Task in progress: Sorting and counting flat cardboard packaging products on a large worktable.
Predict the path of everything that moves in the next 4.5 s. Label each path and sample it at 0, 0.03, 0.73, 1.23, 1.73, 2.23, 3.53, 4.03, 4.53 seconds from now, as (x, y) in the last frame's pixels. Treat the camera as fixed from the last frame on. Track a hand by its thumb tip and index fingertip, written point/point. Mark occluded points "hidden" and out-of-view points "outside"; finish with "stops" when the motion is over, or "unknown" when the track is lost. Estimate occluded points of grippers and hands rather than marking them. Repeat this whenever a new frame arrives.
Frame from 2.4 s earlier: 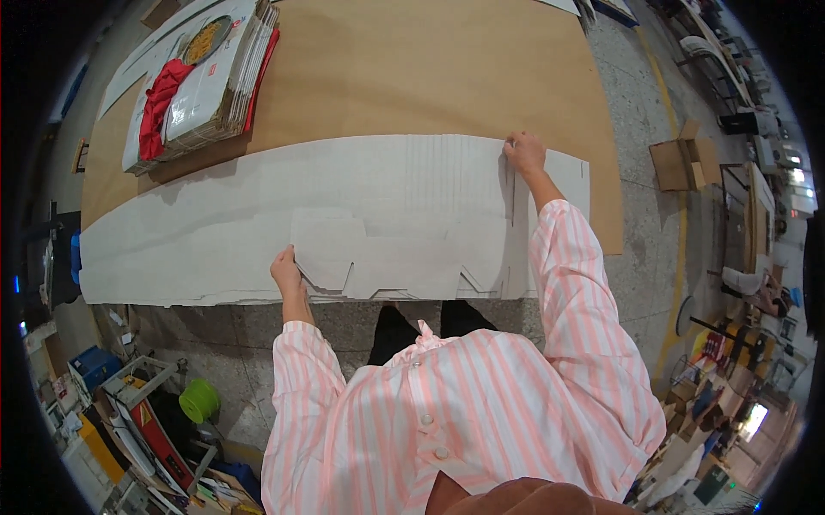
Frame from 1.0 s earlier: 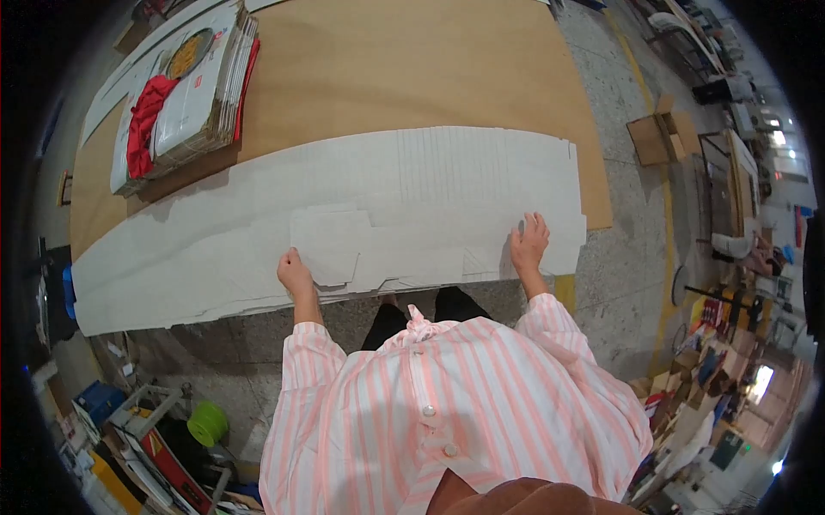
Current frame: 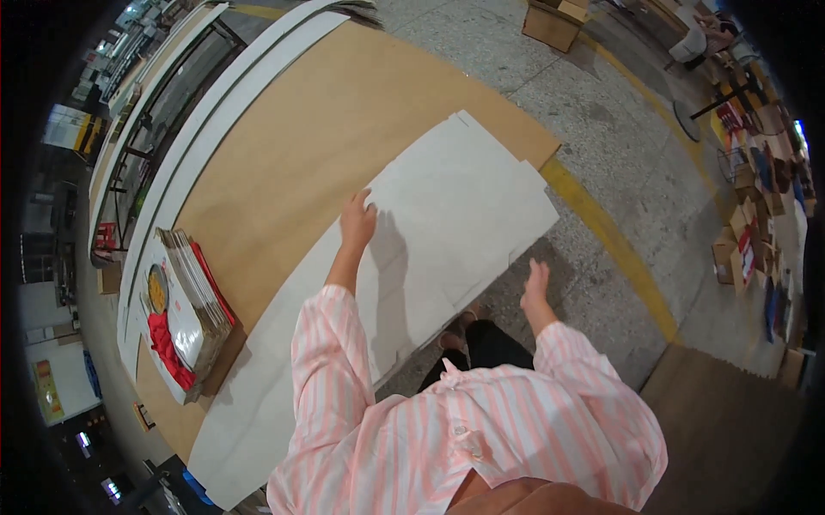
fanned stack of white cardboard sheets: (415, 257) (419, 256) (438, 241) (409, 258) (405, 271) (384, 285) (344, 333) (355, 336) (338, 342)
left hand: (372, 212)/(370, 199) (377, 199)/(374, 184) (402, 143)/(406, 140) (339, 195)/(344, 193) (351, 191)/(357, 185) (299, 237)/(304, 233) (292, 300)/(297, 288) (329, 334)/(332, 331) (308, 349)/(314, 341)
right hand: (532, 261)/(541, 258) (530, 263)/(534, 263) (509, 235)/(508, 239) (511, 286)/(488, 281) (525, 267)/(498, 254) (483, 316)/(456, 304) (436, 360)/(420, 344) (427, 347)/(417, 327) (413, 372)/(396, 355)

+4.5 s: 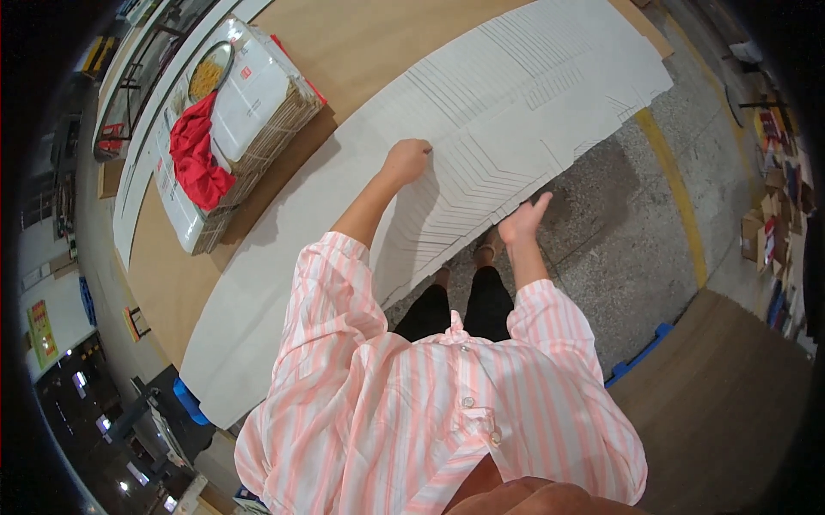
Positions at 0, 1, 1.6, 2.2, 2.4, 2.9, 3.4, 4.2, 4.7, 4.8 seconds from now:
fanned stack of white cardboard sheets: (451, 161) (415, 173) (431, 160) (435, 162) (429, 163) (403, 180) (390, 186) (407, 186) stops
left hand: (424, 153)/(430, 149) (394, 188)/(397, 186) (415, 173)/(416, 170) (420, 169)/(419, 167) (410, 170)/(410, 168) (383, 194)/(389, 187) (366, 201)/(375, 196) (377, 200)/(383, 189) (393, 194)/(393, 190) (394, 194)/(393, 190)
right hand: (554, 197)/(520, 186) (532, 203)/(506, 188) (496, 198)/(512, 175) (496, 200)/(510, 176) (496, 201)/(514, 177) (519, 195)/(501, 186) (511, 211)/(493, 195) (489, 234)/(498, 226) (460, 217)/(484, 198) (459, 217)/(483, 197)

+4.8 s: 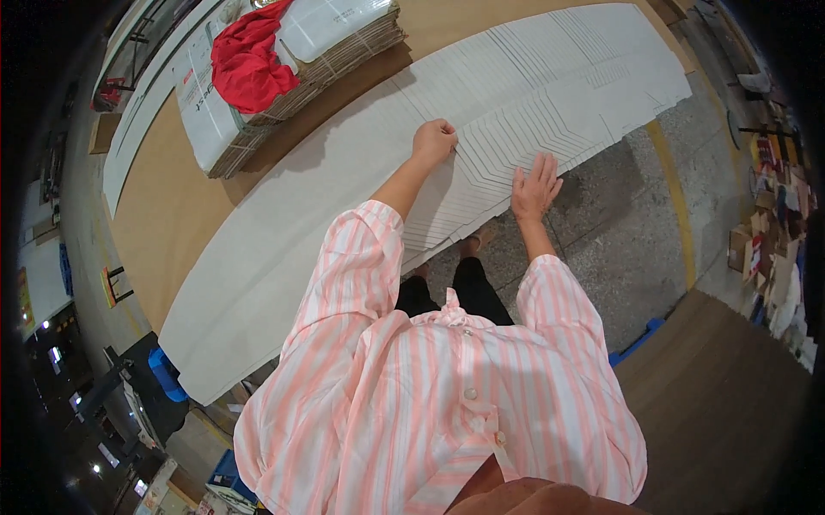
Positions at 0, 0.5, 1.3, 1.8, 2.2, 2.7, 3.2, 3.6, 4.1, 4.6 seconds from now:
fanned stack of white cardboard sheets: (469, 133) (466, 135) (450, 141) (434, 155) (418, 159) (412, 167) (418, 162) (417, 164) stops
left hand: (455, 139)/(454, 136) (450, 140)/(445, 136) (431, 138)/(430, 134) (414, 155)/(422, 152) (394, 163)/(400, 160) (393, 171)/(397, 168) (405, 169)/(403, 169) (399, 171)/(398, 170) (399, 174)/(396, 173) (393, 165)/(393, 159)

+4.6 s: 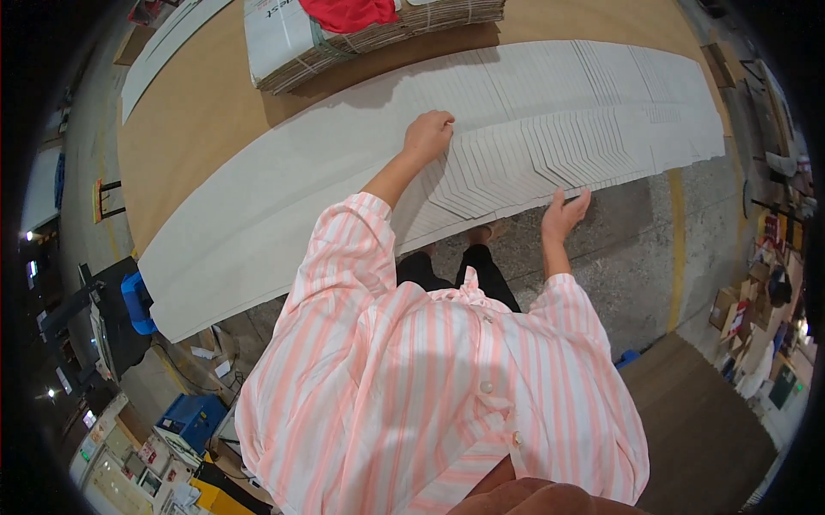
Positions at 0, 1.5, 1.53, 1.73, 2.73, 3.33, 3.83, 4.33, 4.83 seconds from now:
fanned stack of white cardboard sheets: (467, 135) (444, 142) (443, 143) (436, 146) (436, 147) (442, 144) (450, 141) (451, 143) (417, 151)
left hand: (451, 131)/(450, 126) (414, 142)/(422, 139) (405, 143)/(415, 139) (388, 163)/(393, 161) (417, 149)/(420, 148) (428, 155)/(423, 153) (434, 147)/(435, 140) (440, 145)/(435, 142) (363, 172)/(368, 168)
right hand: (561, 187)/(583, 183) (534, 210)/(516, 201) (531, 215)/(515, 209) (464, 250)/(469, 249) (471, 233)/(467, 228) (522, 188)/(539, 166) (522, 188)/(539, 166) (522, 188)/(540, 165) (442, 258)/(446, 252)

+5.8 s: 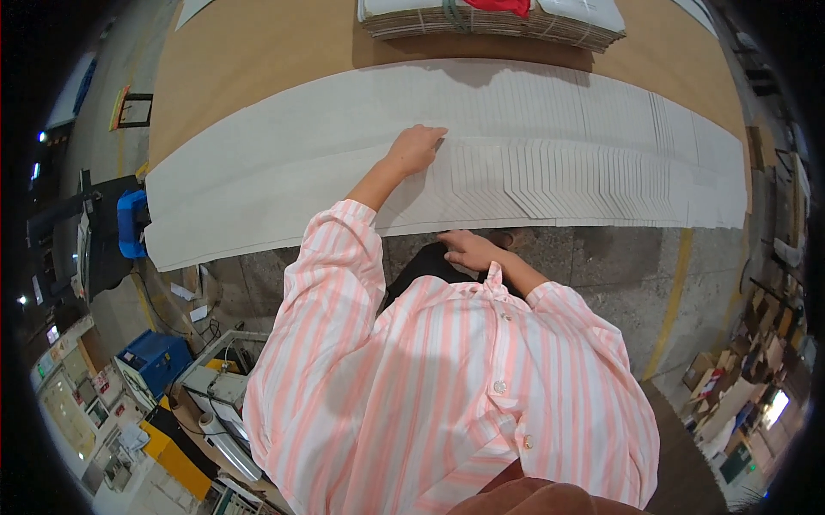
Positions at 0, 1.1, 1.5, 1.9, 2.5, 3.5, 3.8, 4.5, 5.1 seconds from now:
fanned stack of white cardboard sheets: (474, 147) (485, 143) (487, 141) (485, 141) (493, 139) (510, 140) (525, 144) (527, 149) (533, 147)
left hand: (433, 145)/(443, 134) (454, 141)/(458, 139) (470, 144)/(466, 144) (471, 144)/(466, 141) (479, 141)/(480, 136) (497, 134)/(495, 129) (519, 140)/(521, 136) stops
right hand: (447, 259)/(441, 245) (509, 245)/(506, 232) (561, 209)/(578, 192) (561, 209)/(581, 190) (561, 208)/(581, 190) (561, 213)/(579, 195) (557, 224)/(572, 208) (564, 216)/(583, 198) (563, 217)/(583, 201)

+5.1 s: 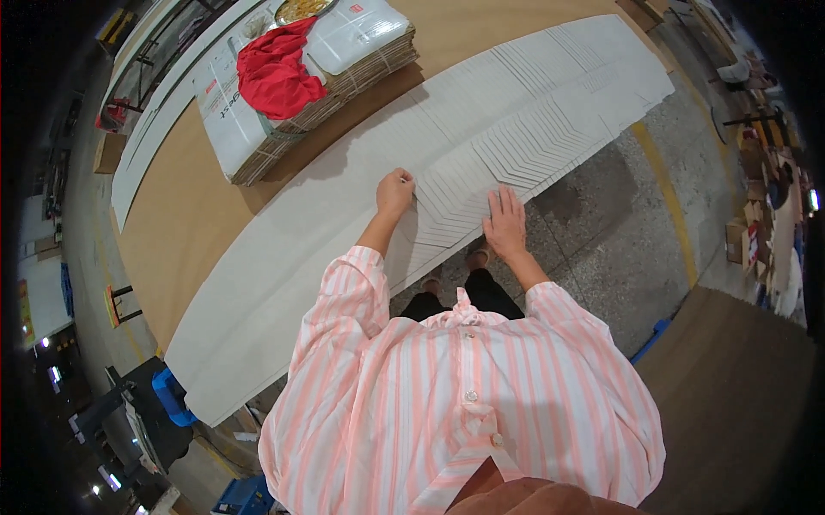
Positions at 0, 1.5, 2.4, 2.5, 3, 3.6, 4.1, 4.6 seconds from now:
fanned stack of white cardboard sheets: (428, 178) (432, 156) (510, 105) (510, 105) (582, 92) (591, 72) (622, 65) (622, 65)
left hand: (411, 182)/(408, 181) (383, 194)/(385, 183) (575, 52)/(580, 44) (583, 35)/(585, 28) (584, 21)/(582, 20) (591, 22)/(588, 15) (693, 135)/(690, 133) (705, 127)/(702, 124)
right hand: (487, 220)/(494, 194) (464, 274)/(460, 268) (614, 208)/(608, 208) (636, 188)/(630, 188) (657, 103)/(652, 109) (658, 118)/(653, 122) (688, 164)/(684, 165) (700, 136)/(695, 135)

